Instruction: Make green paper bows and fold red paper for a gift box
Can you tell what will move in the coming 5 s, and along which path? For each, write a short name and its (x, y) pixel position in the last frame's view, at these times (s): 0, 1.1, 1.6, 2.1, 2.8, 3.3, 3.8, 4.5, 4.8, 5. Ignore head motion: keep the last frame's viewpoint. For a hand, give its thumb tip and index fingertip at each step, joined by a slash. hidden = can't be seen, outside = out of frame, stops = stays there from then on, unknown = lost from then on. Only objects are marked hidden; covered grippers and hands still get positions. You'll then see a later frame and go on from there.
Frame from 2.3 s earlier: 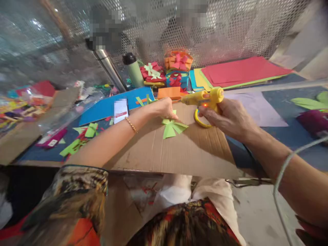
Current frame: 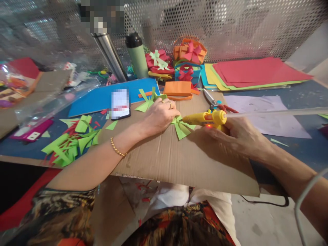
yellow hot glue gun: (208, 119) (208, 120) (203, 123) (206, 120) (206, 119) (203, 119) (202, 121) (201, 119) stops
left hand: (176, 113)/(178, 118) (176, 116)/(177, 119) (172, 111)/(179, 114) (165, 108)/(176, 115) (163, 108)/(175, 114) (168, 123)/(169, 129) (178, 132)/(176, 132) (177, 127)/(175, 130) (169, 123)/(171, 125) (168, 124)/(169, 126)
right hand: (201, 125)/(222, 136) (202, 130)/(227, 139) (197, 130)/(214, 139) (202, 129)/(217, 137) (200, 127)/(224, 137) (202, 128)/(220, 135) (201, 128)/(217, 136) (200, 127)/(217, 136) (200, 127)/(217, 137) (198, 127)/(214, 135)

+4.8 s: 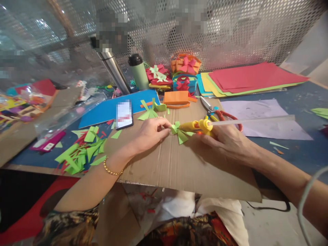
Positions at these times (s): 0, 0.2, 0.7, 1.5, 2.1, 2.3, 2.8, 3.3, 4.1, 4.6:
right hand: (198, 133)/(214, 142) (196, 133)/(212, 140) (196, 133)/(212, 137) (197, 132)/(210, 138) (198, 133)/(213, 138) (199, 133)/(215, 138) (197, 133)/(209, 137) (196, 131)/(212, 137) stops

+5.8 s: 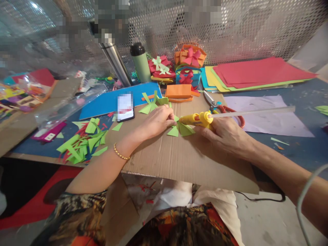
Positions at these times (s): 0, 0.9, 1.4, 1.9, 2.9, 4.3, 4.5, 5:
yellow hot glue gun: (198, 119) (202, 117) (200, 118) (198, 118) (200, 119) (200, 118) (204, 118) (217, 109)
left hand: (174, 123)/(171, 124) (172, 124)/(172, 126) (173, 123)/(173, 126) (174, 123)/(173, 126) (166, 113)/(170, 115) (168, 115)/(170, 118) (174, 117)/(175, 122) (178, 129)/(176, 134)
right hand: (194, 125)/(212, 133) (197, 123)/(217, 132) (196, 126)/(211, 132) (195, 127)/(213, 132) (197, 126)/(214, 132) (196, 125)/(216, 132) (200, 125)/(216, 131) (210, 115)/(220, 126)

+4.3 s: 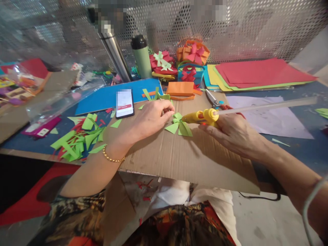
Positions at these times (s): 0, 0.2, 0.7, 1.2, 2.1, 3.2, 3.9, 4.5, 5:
yellow hot glue gun: (203, 117) (207, 117) (222, 107) (221, 108) (222, 105) (219, 110) (223, 107) (225, 106) (223, 107)
left hand: (170, 113)/(172, 116) (176, 115)/(177, 120) (180, 127)/(177, 132) (181, 137)/(178, 138) (176, 120)/(182, 120) (178, 118)/(179, 120) (183, 130)/(181, 125) (176, 123)/(182, 122) (184, 122)/(184, 124)
right hand: (199, 124)/(219, 131) (204, 123)/(219, 131) (214, 114)/(224, 126) (215, 115)/(227, 126) (215, 113)/(222, 124) (214, 117)/(232, 129) (216, 113)/(237, 125) (217, 112)/(239, 125) (216, 114)/(235, 126)

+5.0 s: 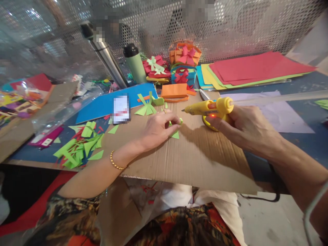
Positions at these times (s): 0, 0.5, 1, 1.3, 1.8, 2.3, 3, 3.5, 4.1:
yellow hot glue gun: (211, 108) (210, 111) (212, 109) (211, 110) (209, 114) (208, 115) (206, 117) (205, 118) (204, 120)
green paper bow: (175, 127) (175, 126) (175, 127) (168, 142) (168, 142) (168, 142) (168, 142) (168, 142) (152, 147)
left hand: (178, 125)/(179, 126) (173, 122)/(175, 124) (174, 117)/(173, 118) (166, 133)/(164, 138) (152, 141)/(156, 136) (155, 141)/(155, 143) (143, 138)/(146, 132) (145, 148)/(138, 147) (139, 139)/(136, 145)
right hand: (205, 116)/(226, 126) (205, 118)/(224, 128) (207, 118)/(224, 127) (206, 118)/(225, 127) (204, 122)/(223, 130) (204, 124)/(223, 130) (202, 126)/(222, 133) (201, 129)/(223, 135) (200, 129)/(225, 136)

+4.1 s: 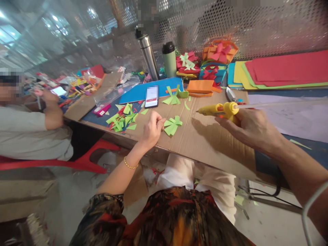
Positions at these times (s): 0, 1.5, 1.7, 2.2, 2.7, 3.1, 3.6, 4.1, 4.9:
yellow hot glue gun: (220, 111) (206, 97) (201, 97) (178, 111) (179, 116) (195, 115) (203, 114) (212, 113) (182, 117)
green paper bow: (173, 124) (166, 125) (166, 125) (166, 125) (166, 125) (166, 125) (171, 130) (171, 128) (170, 127)
left hand: (163, 119)/(160, 123) (150, 115)/(149, 110) (154, 122)/(153, 119) (171, 142)/(174, 138) (146, 139)/(148, 140) (173, 141)/(174, 138) (165, 135)/(165, 137) (172, 141)/(175, 141) (170, 139)/(176, 141)
right hand: (214, 117)/(236, 127) (193, 105)/(206, 116) (186, 109)/(197, 114) (171, 122)/(175, 124) (174, 127)/(177, 127) (185, 125)/(189, 130) unknown

